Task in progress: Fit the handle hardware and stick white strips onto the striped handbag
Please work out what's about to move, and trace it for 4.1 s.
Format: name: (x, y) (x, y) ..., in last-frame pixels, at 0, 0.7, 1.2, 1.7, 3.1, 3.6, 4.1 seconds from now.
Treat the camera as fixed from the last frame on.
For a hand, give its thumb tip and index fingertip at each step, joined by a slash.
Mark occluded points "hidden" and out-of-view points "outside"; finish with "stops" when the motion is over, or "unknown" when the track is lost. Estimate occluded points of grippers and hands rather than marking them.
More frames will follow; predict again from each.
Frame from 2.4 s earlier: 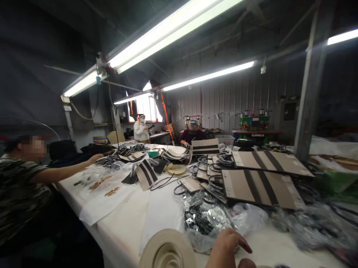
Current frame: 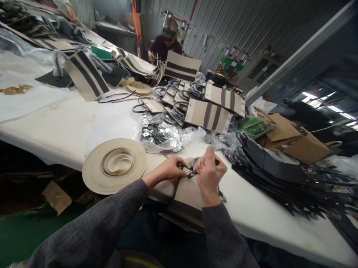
flat metal hand tool: (194, 172) (194, 174) (192, 171) (192, 171) (191, 171) (195, 175) (241, 197)
right hand: (210, 147)/(205, 166) (213, 143)/(209, 164) (204, 139)/(205, 153) (204, 145)/(200, 164) (207, 147)/(202, 166) (211, 147)/(204, 166) (242, 160)/(248, 177)

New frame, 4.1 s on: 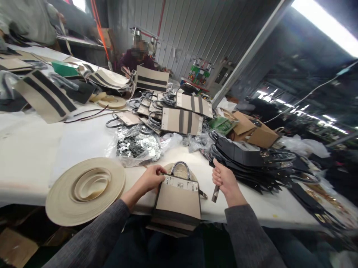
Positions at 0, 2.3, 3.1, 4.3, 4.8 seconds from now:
flat metal hand tool: (216, 191) (223, 185) stops
striped beige handbag panel: (178, 203) (200, 208) stops
left hand: (163, 179)/(166, 175) (112, 229)/(104, 227) (117, 221)/(111, 225) (171, 233)/(165, 228) unknown

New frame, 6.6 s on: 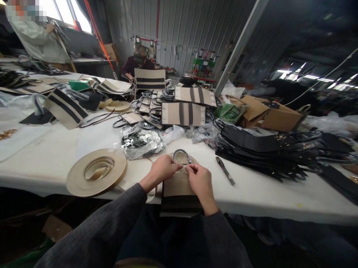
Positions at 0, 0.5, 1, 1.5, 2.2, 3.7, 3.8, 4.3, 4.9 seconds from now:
left hand: (182, 166)/(172, 173) (178, 167)/(173, 171) (177, 168)/(172, 171) (180, 170)/(174, 171) (176, 166)/(168, 170) (176, 171)/(172, 174) stops
right hand: (188, 166)/(187, 167) (187, 168)/(188, 162) (186, 168)/(184, 168) (183, 169)/(181, 169) stops

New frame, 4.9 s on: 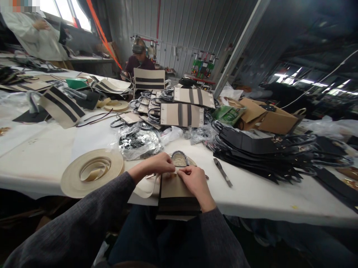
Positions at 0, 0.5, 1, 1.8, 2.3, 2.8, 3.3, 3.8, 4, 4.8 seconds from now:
right hand: (180, 171)/(178, 171) (180, 172)/(178, 174) (181, 172)/(178, 174) (173, 189)/(174, 174) (163, 197)/(157, 199) (174, 194)/(174, 192) (174, 175)/(175, 180) (169, 168)/(169, 172) (170, 168)/(169, 167) (169, 172)/(166, 176)

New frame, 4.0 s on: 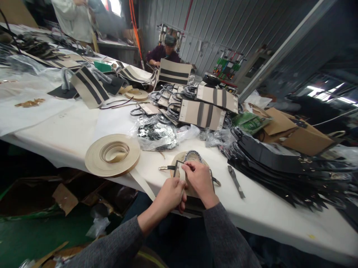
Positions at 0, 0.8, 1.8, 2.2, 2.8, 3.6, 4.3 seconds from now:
large roll of white tape: (113, 155) (113, 155) (117, 157) (120, 166) (117, 163) (121, 172) (123, 175)
left hand: (189, 177)/(187, 187) (186, 182)/(189, 190) (196, 188)/(189, 199) (204, 207)/(198, 220) (212, 205)/(209, 222) (210, 191)/(217, 200) (212, 192)/(218, 198)
right hand: (185, 165)/(184, 164) (183, 169)/(180, 172) (183, 170)/(184, 177) (190, 170)/(187, 174) (220, 194)/(217, 193) (210, 172)/(208, 176) (210, 177)/(206, 176)

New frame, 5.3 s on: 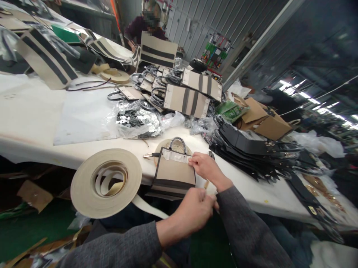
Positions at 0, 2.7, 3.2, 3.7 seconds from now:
small roll of tan tape: hidden (42, 106) (51, 107) (50, 106)
left hand: (211, 200)/(212, 211) (49, 156)/(38, 173) (91, 178)/(82, 182) (91, 184)/(98, 189)
right hand: (190, 163)/(190, 169) (121, 213)/(120, 212) (112, 214)/(110, 213) (97, 179)/(93, 180)

